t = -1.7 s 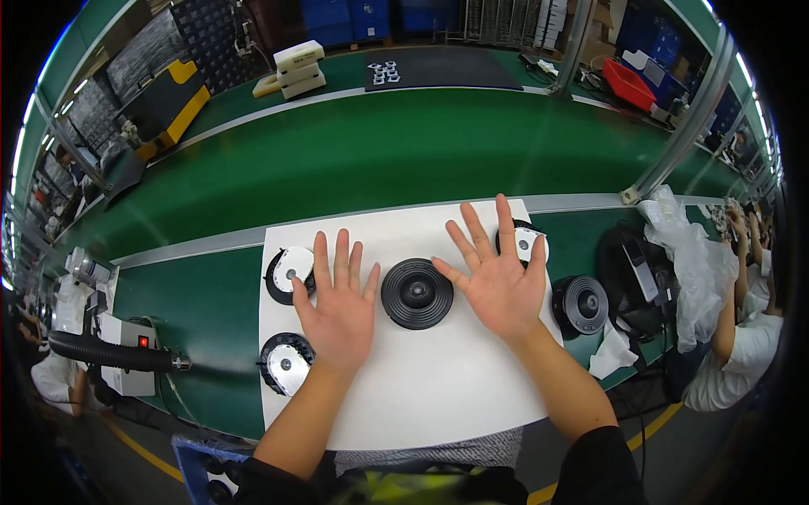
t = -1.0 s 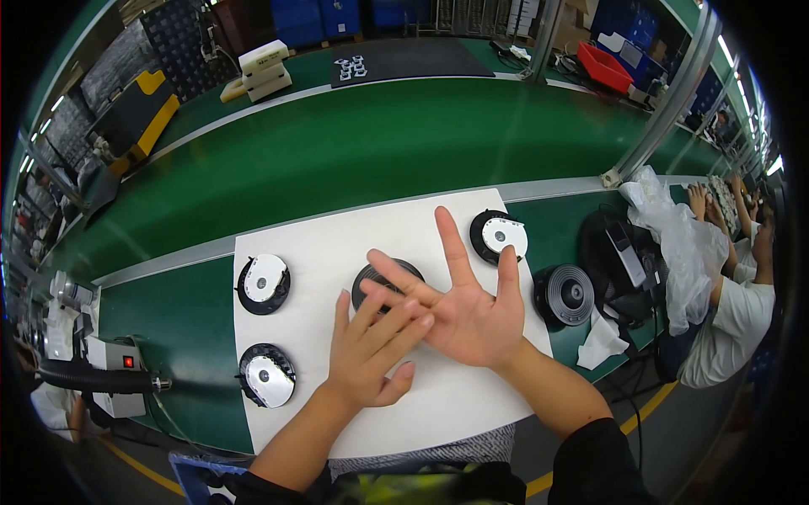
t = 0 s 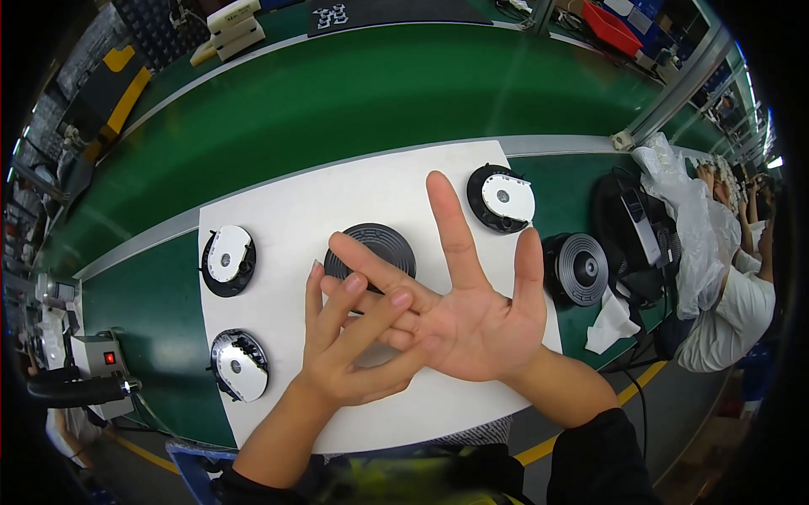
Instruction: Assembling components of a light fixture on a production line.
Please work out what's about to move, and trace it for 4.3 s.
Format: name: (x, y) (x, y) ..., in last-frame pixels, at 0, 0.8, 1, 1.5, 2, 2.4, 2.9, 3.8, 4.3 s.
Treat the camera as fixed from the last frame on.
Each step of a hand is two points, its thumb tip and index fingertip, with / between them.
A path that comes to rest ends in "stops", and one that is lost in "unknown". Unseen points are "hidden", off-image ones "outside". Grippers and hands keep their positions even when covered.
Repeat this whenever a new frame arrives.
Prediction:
left hand: (406, 345)/(422, 345) (410, 372)/(422, 343) (416, 383)/(439, 358) (415, 391)/(424, 341) (367, 330)/(308, 232) (325, 313)/(261, 221) (266, 278)/(279, 226) (396, 310)/(371, 244) (404, 303)/(375, 243)

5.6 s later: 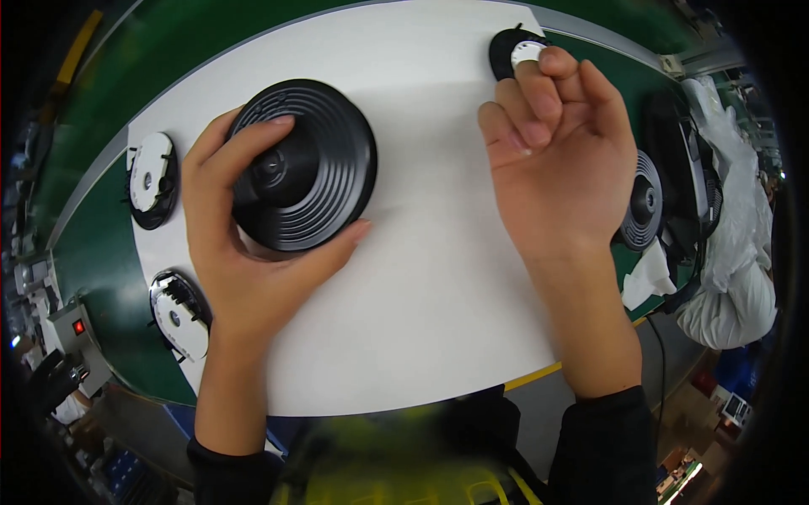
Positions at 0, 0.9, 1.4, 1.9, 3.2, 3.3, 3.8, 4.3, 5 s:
black ribbed round light housing: (298, 165) (312, 202) (377, 143) (390, 122) (398, 124) (379, 135) (358, 157) (375, 145) (367, 153)
left hand: (343, 226)/(275, 124) (380, 207)/(319, 112) (433, 193)/(394, 113) (441, 167)/(403, 98) (452, 166)/(413, 95) (442, 180)/(399, 102) (420, 187)/(379, 108) (436, 188)/(400, 99) (419, 192)/(390, 110)
right hand: (585, 72)/(557, 66) (559, 70)/(527, 73) (573, 63)/(541, 53) (523, 50)/(506, 68) (543, 49)/(509, 69) (539, 86)/(510, 73) (275, 457)/(214, 447) outside (240, 475)/(204, 449)

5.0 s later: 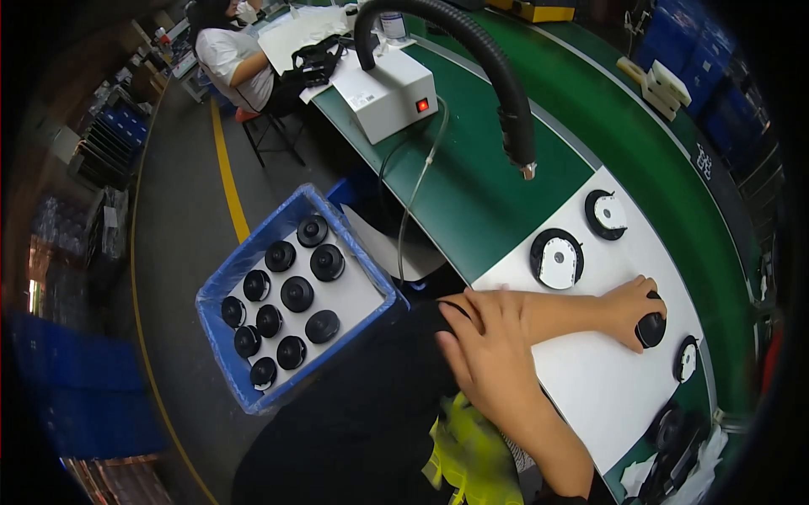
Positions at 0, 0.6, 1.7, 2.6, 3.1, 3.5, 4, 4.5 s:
right hand: (445, 340)/(457, 297) (393, 423)/(367, 384) (437, 390)/(442, 353) (446, 382)/(439, 369) (362, 467)/(322, 438) (446, 390)/(424, 354) (391, 428)/(405, 379) (485, 347)/(498, 326)

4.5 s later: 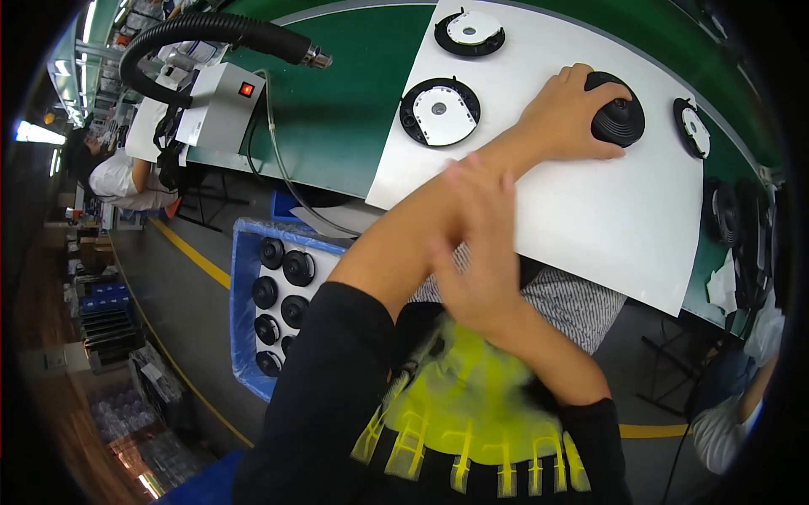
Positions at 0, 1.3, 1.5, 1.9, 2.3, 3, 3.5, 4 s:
right hand: (419, 254)/(417, 224) (387, 389)/(382, 384) (399, 380)/(395, 369) (401, 376)/(406, 365) (410, 374)/(426, 370) (400, 390)/(439, 389) (422, 334)/(453, 351) (397, 389)/(438, 382)

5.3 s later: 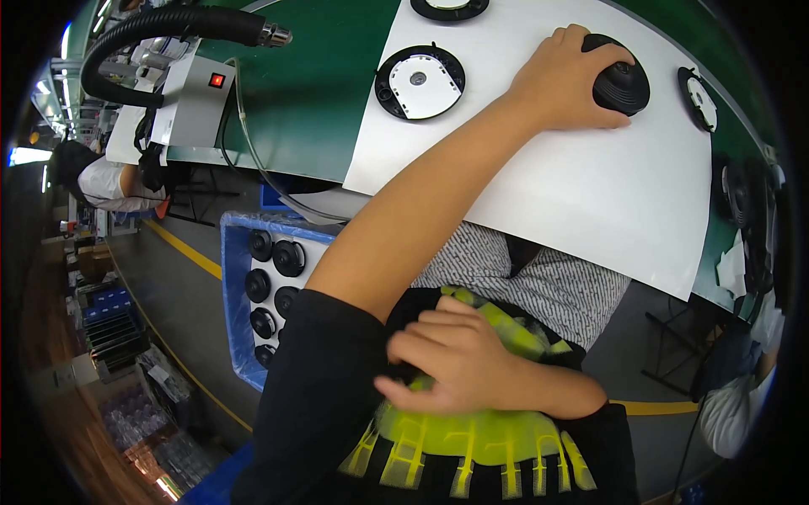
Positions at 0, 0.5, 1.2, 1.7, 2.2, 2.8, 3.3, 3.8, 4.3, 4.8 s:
black ribbed round light housing: (619, 77) (619, 80) (619, 79) (625, 79) (612, 79) (601, 72) (617, 83) (611, 76) (610, 82) (620, 101)
left hand: (619, 127)/(627, 68) (619, 127)/(626, 68) (618, 127)/(626, 67) (618, 122)/(626, 64) (615, 126)/(622, 69) (614, 123)/(621, 65) (620, 129)/(630, 73) (621, 126)/(630, 70) (616, 119)/(615, 65) (626, 143)/(635, 90)
right hand: (399, 359)/(421, 359) (387, 361)/(399, 344) (431, 322)/(429, 319) (369, 426)/(344, 412) (300, 470)/(256, 448) (381, 314)/(335, 289) (366, 369)/(325, 333) (375, 158)/(381, 141) (661, 34)/(658, 38) (625, 5)/outside

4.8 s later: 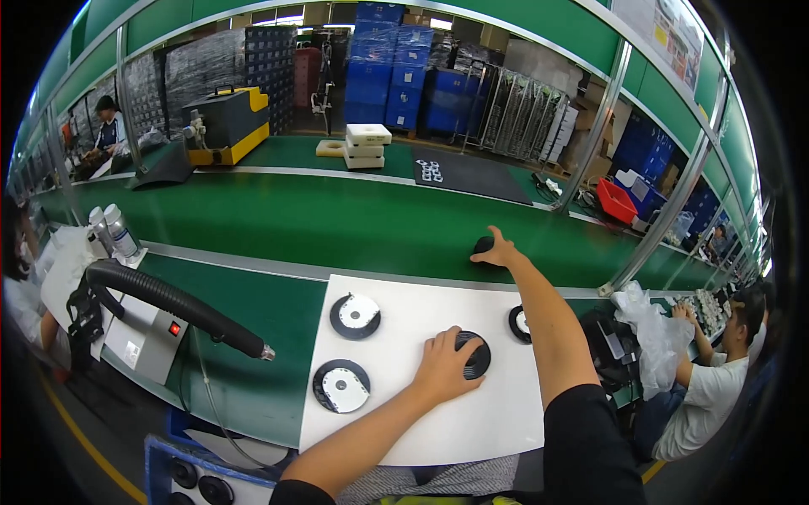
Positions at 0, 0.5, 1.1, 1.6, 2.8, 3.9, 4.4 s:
black ribbed round light housing: (470, 355) (471, 353) (460, 358) (445, 353) (448, 351) (442, 362) (448, 366)
black ribbed round light housing: (485, 250) (420, 283) (406, 324) stops
left hand: (479, 379)/(479, 344) (479, 377)/(481, 342) (471, 382)/(472, 345) (447, 378)/(446, 338) (447, 372)/(457, 337) (451, 377)/(450, 334) (453, 386)/(453, 341)
right hand: (474, 262)/(492, 228) (432, 307)/(415, 261) (491, 318)/(479, 315) (464, 320)/(449, 313) (477, 301)/(455, 308) (446, 321)/(440, 322) (450, 328)/(448, 324)

